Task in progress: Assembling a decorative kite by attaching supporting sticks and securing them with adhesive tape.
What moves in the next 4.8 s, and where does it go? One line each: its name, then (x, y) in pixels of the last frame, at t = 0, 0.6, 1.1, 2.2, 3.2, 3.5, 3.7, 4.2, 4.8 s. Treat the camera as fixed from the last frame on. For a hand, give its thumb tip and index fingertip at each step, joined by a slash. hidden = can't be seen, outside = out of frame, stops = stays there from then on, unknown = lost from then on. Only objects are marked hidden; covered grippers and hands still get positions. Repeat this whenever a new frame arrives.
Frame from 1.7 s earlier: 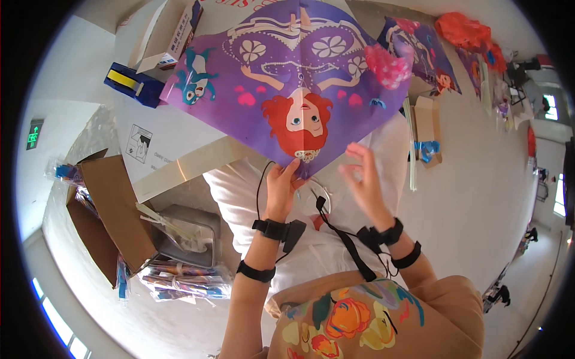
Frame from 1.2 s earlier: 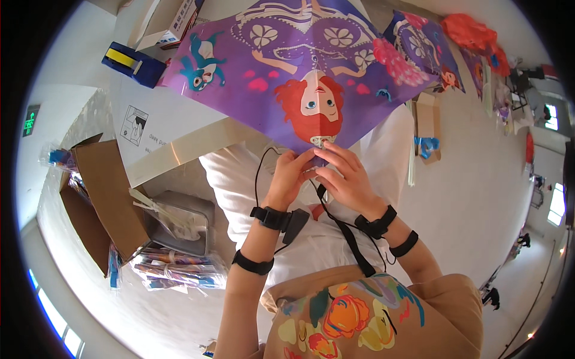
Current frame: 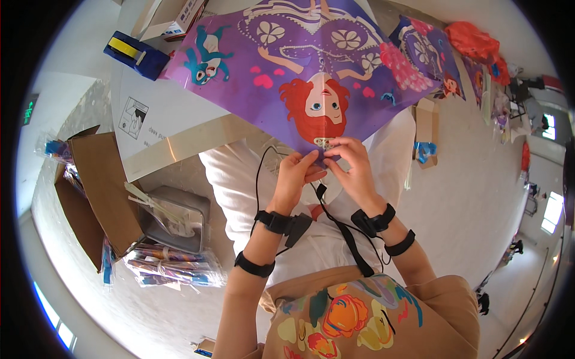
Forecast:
purple princess kite: (319, 65) (304, 67) (310, 67) (312, 61) (321, 69) (308, 63) (307, 63) (315, 69) (315, 69)
strip of clear tape: hidden hidden hidden (161, 57) hidden hidden hidden (334, 166) (333, 168)
left hand: (315, 152)/(316, 157) (328, 156)/(325, 159) (328, 166)/(328, 167) (327, 163)/(327, 164) (312, 168)/(311, 165) (325, 161)/(329, 165) stops
right hand: (330, 160)/(330, 154) (284, 88)/(288, 66) (151, 56)/(158, 45) (161, 53)/(168, 58) (162, 85)/(166, 88) (316, 110)/(314, 109) (365, 164)/(359, 164) (340, 173)/(334, 174) (338, 174)/(333, 178)

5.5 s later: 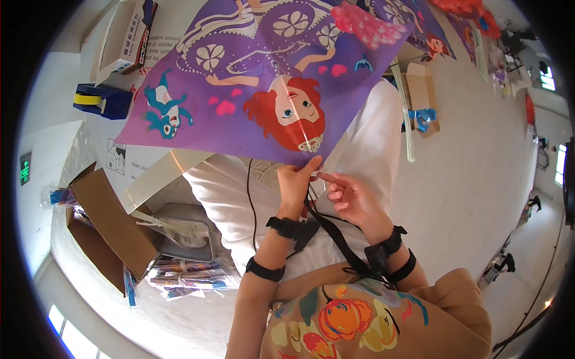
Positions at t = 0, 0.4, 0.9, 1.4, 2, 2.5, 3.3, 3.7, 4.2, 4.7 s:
purple princess kite: (272, 65) (262, 64) (266, 66) (267, 67) (252, 64) (330, 54) (247, 94) (255, 103) (254, 94) (243, 79)
left hand: (318, 156)/(317, 159) (306, 153)/(307, 166) (308, 157)/(304, 164) (310, 157)/(306, 162) (288, 155)/(283, 150) (377, 169)/(368, 108) (156, 73)/(150, 75) (210, 95)/(203, 69) (345, 125)/(338, 94) (355, 172)/(359, 145)
right hand: (338, 173)/(323, 175) (344, 182)/(331, 182) (325, 173)/(310, 175) (322, 164)/(317, 172) (314, 151)/(311, 151) (385, 239)/(422, 187) (366, 72)/(361, 48) (435, 18)/(432, 15) outside outside

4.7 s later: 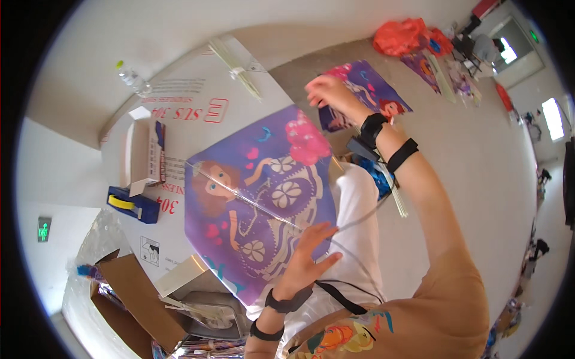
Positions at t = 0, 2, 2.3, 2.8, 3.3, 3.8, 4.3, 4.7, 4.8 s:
pair of thin white sticks: hidden (300, 157) (283, 167) (280, 173) (278, 172) (236, 230) (276, 294) (282, 297) (287, 295)
left hand: (337, 251)/(335, 232) (156, 164)/(156, 159) (165, 151)/(162, 143) (159, 153)/(160, 153) (138, 150)/(139, 147) (260, 267)/(263, 241) (296, 288)/(303, 275) (312, 284)/(310, 270) (313, 285)/(309, 270)
right hand: (310, 91)/(307, 92) (326, 197)/(329, 202) (320, 220)/(323, 224) (321, 221)/(323, 225) (320, 224)/(323, 226) (320, 268)/(321, 269) (337, 268)/(331, 253) (293, 300)/(288, 297) (296, 296)/(294, 295)

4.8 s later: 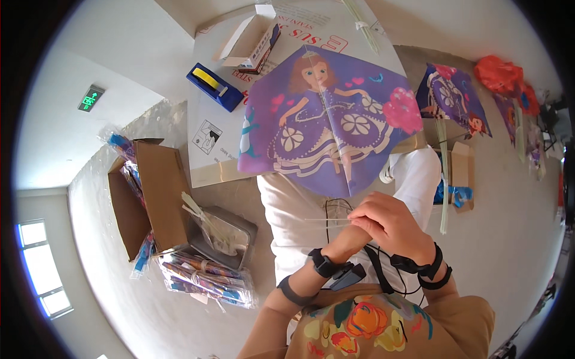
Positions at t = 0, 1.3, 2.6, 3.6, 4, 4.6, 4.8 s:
pair of thin white sticks: (340, 222) (380, 228) (395, 217) (390, 214) (391, 215) (378, 217) (372, 216)
left hand: (366, 224)/(368, 209) (364, 230)/(368, 220) (329, 181)/(329, 176) (253, 206)/(247, 196) (261, 194)/(260, 195) (276, 215)/(271, 209) (276, 219)/(273, 204)
right hand: (355, 222)/(354, 218) (393, 233)/(399, 230) (400, 222)/(404, 221) (398, 222)/(402, 222) (400, 223)/(403, 223) (389, 225)/(393, 225) (383, 225)/(388, 224)

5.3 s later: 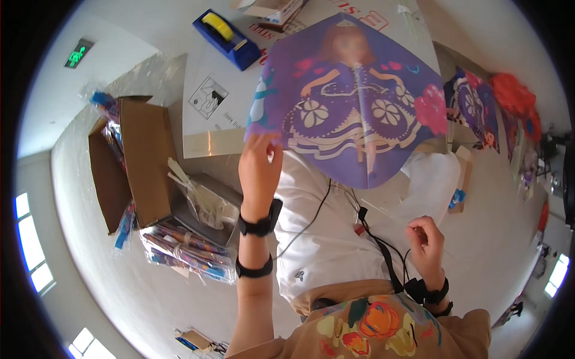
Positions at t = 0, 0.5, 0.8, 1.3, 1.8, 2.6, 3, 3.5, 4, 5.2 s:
pair of thin white sticks: (395, 219) (403, 222) (399, 225) (398, 225) (399, 224) (388, 243) (379, 236) (390, 221) (391, 229) (385, 235)
tiny translucent stick connector: hidden hidden hidden hidden hidden hidden (373, 226) (370, 221) (364, 213) (374, 227)
left hand: (279, 148)/(280, 141) (295, 103)/(288, 100) (285, 103)/(281, 102) (288, 104)/(288, 100) (290, 102)/(292, 96) (385, 226)/(391, 222) (375, 229)/(375, 222) (373, 218)/(357, 215) (350, 218)/(360, 203) (365, 226)/(376, 223)
right hand: (408, 227)/(411, 228) (412, 232)/(416, 230) (407, 234)/(412, 233) (405, 233)/(410, 232) (408, 232)/(413, 231) (390, 240)/(400, 233) (383, 241)/(391, 234) (392, 231)/(398, 226) (397, 240)/(399, 232) (398, 246)/(400, 235)

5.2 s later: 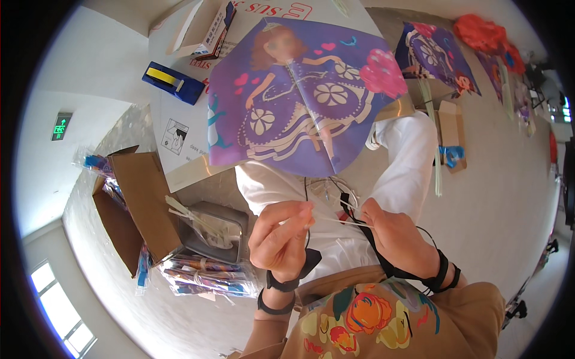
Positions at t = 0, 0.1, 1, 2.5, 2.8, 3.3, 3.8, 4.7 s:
pair of thin white sticks: (352, 217) (353, 217) (353, 205) (340, 192) (337, 208) (339, 211) (339, 215) (335, 222)
tiny translucent stick connector: (311, 213) (311, 213) (295, 202) (288, 197) (289, 207) (280, 212) (282, 212) hidden
left hand: (305, 214)/(307, 208) (305, 215)/(307, 210) (294, 202)/(287, 201) (279, 201)/(269, 198) (284, 214)/(275, 208) (290, 215)/(276, 209) stops
right hand: (371, 225)/(368, 213) (371, 225)/(369, 212) (360, 215)/(364, 208) (360, 204)/(367, 206) (359, 214)/(366, 213) (362, 216)/(369, 214) (365, 221)/(375, 217) (366, 229)/(376, 223)

